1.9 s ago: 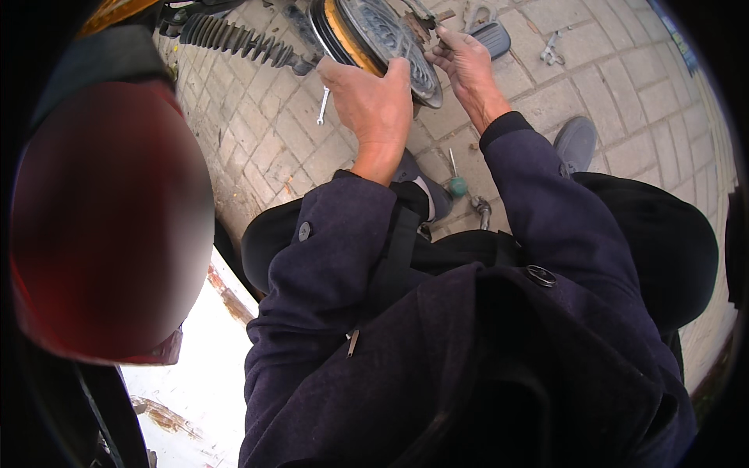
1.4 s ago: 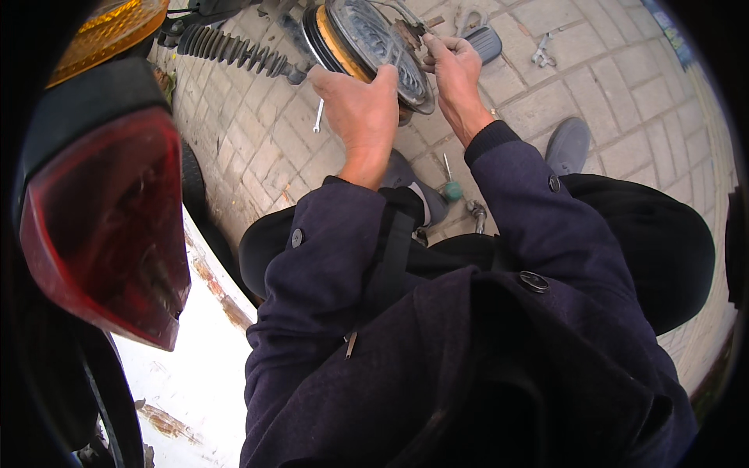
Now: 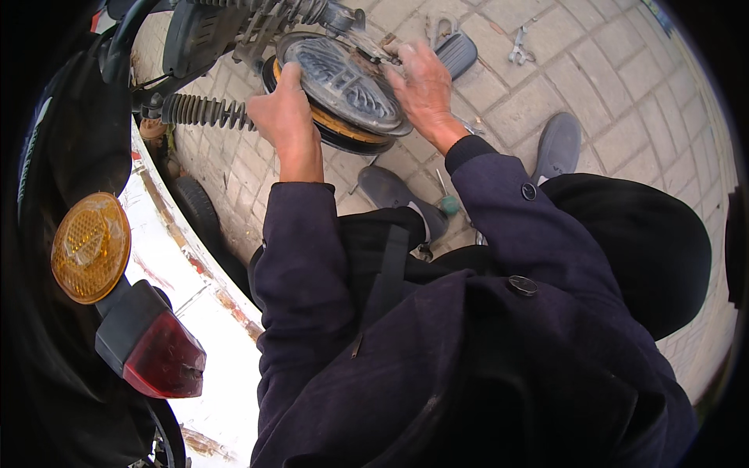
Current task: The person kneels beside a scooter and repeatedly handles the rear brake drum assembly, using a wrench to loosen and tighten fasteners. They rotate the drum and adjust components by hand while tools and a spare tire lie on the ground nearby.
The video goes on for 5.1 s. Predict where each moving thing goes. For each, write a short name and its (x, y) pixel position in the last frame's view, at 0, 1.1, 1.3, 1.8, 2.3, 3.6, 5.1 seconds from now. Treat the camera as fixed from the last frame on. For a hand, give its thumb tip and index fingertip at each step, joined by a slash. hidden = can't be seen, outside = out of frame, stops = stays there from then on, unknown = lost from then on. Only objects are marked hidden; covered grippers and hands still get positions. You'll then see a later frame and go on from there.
flat metal washer: hidden hidden hidden (481, 154) (472, 152) (475, 103) (398, 39)
left hand: (293, 68)/(289, 85) (321, 77)/(272, 79) (314, 78)/(274, 75) (311, 77)/(276, 74) (311, 78)/(280, 76) (311, 76)/(279, 74) (300, 88)/(279, 85)
right hand: (385, 68)/(396, 53) (405, 80)/(399, 91) (428, 69)/(426, 81) (485, 154)/(488, 149) (482, 162)/(474, 155) (468, 102)/(469, 103) (398, 41)/(396, 38)

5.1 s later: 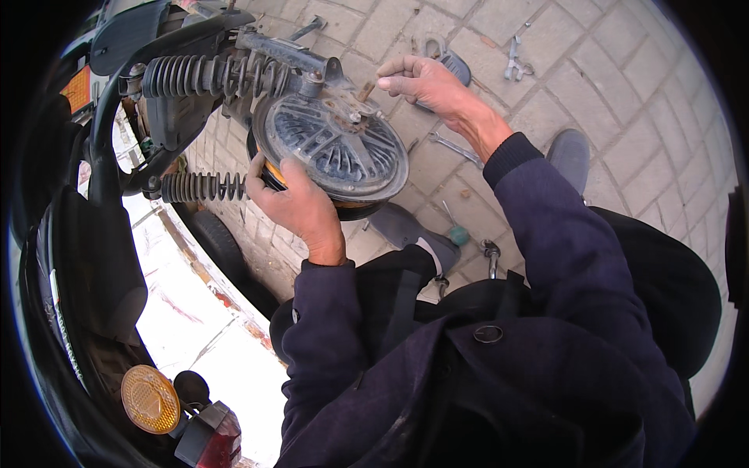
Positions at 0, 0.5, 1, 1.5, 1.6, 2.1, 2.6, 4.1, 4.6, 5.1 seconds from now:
right hand: (378, 85)/(378, 78) (383, 87)/(375, 77) (387, 79)/(382, 77) (381, 77)/(376, 73) (379, 75)/(375, 76) (365, 83)/(366, 84) (374, 76)/(366, 81) (374, 79)/(371, 88) (371, 83)/(376, 94) (374, 83)/(374, 86)

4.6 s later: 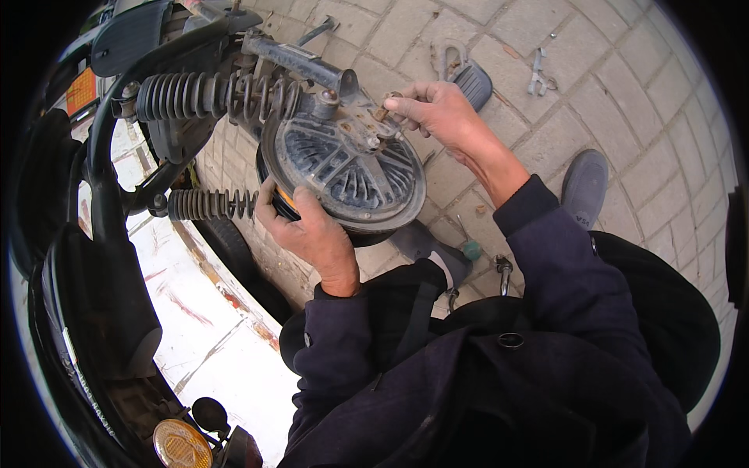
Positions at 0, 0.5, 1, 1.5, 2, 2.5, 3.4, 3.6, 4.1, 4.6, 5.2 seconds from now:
flat metal washer: (392, 99) (388, 100) (389, 100) (382, 106) (377, 112) (378, 115) hidden hidden hidden hidden hidden
small metal lock washer: hidden hidden hidden hidden hidden hidden (511, 161) (510, 155) (459, 93) (399, 95) (390, 98)
left hand: (298, 189)/(277, 178) (299, 189)/(276, 178) (300, 188)/(276, 178) (300, 188)/(276, 176) (300, 188)/(276, 176) (299, 189)/(277, 177) (300, 174)/(275, 165) stops
right hand: (389, 98)/(393, 108) (393, 98)/(391, 100) (393, 95)/(386, 97) (390, 104)/(388, 102) (384, 113)/(383, 106) (382, 116)/(380, 112) (516, 161)/(517, 150) (515, 165)/(514, 155) (462, 99)/(470, 99) (399, 97)/(407, 93) (395, 96)/(397, 90)

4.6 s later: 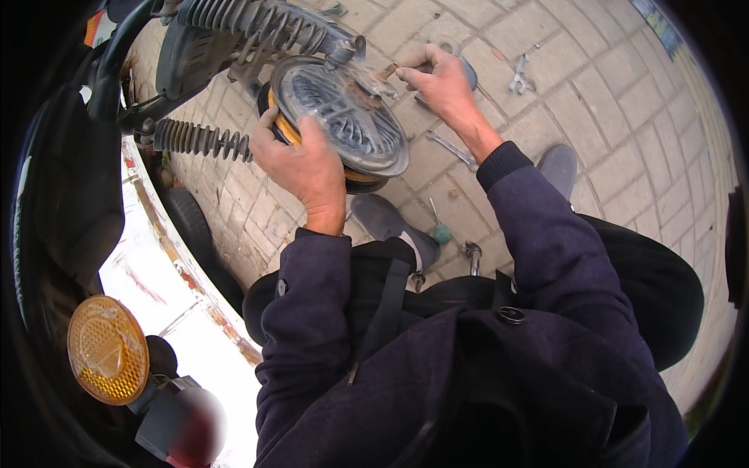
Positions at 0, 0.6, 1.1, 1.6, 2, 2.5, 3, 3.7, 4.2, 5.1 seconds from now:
round gray brake drum and wheel hub with orange rim: (337, 119) (336, 120) (336, 120) (338, 120) (338, 121) (340, 120) (336, 119) (338, 118) (352, 124) (339, 118)
small metal lock washer: (398, 69) (391, 69) (383, 71) (386, 71) hidden hidden hidden hidden hidden hidden
rusty axle nut: (453, 193) (453, 193) (453, 193) (453, 193) (453, 193) (452, 185) (427, 87) (447, 67) (511, 62) (437, 50)
left hand: (305, 119)/(275, 112) (304, 119)/(274, 113) (305, 119)/(275, 113) (303, 119)/(275, 111) (302, 115)/(273, 108) (300, 115)/(274, 110) (306, 116)/(276, 110) (314, 108)/(279, 106) (324, 99)/(288, 99) (309, 113)/(278, 110)
right hand: (399, 70)/(405, 70) (396, 67)/(397, 65) (387, 73)/(387, 70) (384, 72)/(384, 71) (459, 57)/(459, 60) (452, 194)/(452, 186) (442, 88)/(433, 83) (469, 61)/(444, 55) (520, 28)/(474, 26) (428, 51)/(428, 45)

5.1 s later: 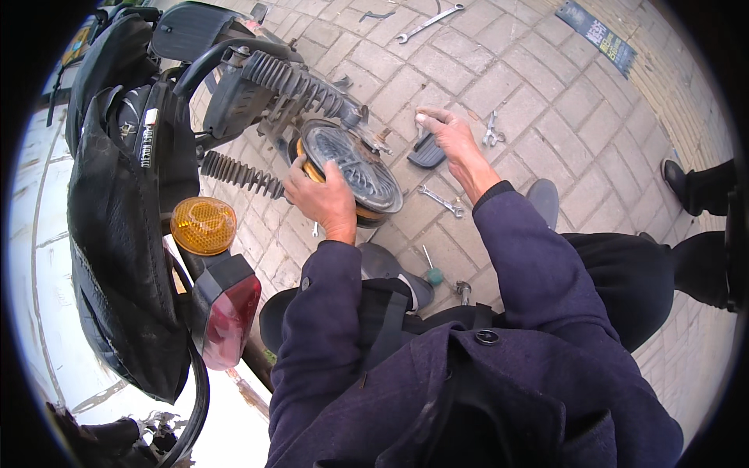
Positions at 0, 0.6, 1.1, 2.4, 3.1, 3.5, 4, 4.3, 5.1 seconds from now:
rusty axle nut: (419, 115) (389, 125) stops
right hand: (414, 117)/(415, 112) (392, 134)/(386, 125) (393, 134)/(386, 126) (389, 130)/(390, 131) (390, 132)/(387, 126) (390, 132)/(386, 126) (385, 128)/(386, 130) stops

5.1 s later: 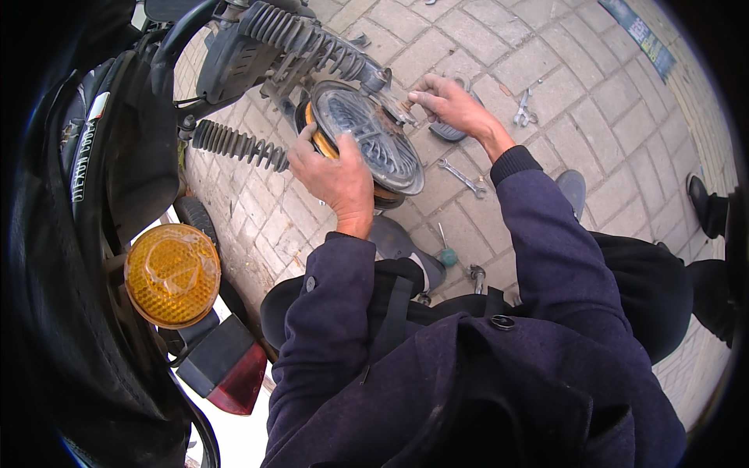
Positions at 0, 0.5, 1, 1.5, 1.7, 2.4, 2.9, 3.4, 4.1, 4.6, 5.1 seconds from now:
round gray brake drum and wheel hub with orange rim: (364, 140) (364, 140) (363, 139) (368, 136) (375, 134) (380, 138) (367, 137) (369, 137) (368, 136) (383, 138) (395, 151)
left hand: (340, 137)/(312, 130) (343, 135)/(314, 127) (342, 138)/(314, 129) (345, 131)/(315, 124) (350, 122)/(322, 120) (357, 124)/(336, 120) (345, 132)/(314, 125) (348, 127)/(319, 122) (344, 126)/(314, 123) (353, 119)/(321, 119) (355, 113)/(343, 112)
right hand: (409, 96)/(412, 102) (411, 95)/(411, 100) (408, 92)/(426, 104) (416, 99)/(434, 70) (433, 135)/(452, 116) (520, 223)/(541, 185) (516, 230)/(521, 199) (517, 225)/(514, 184) (530, 154)/(533, 99) (486, 219)/(489, 196) (501, 217)/(504, 197)

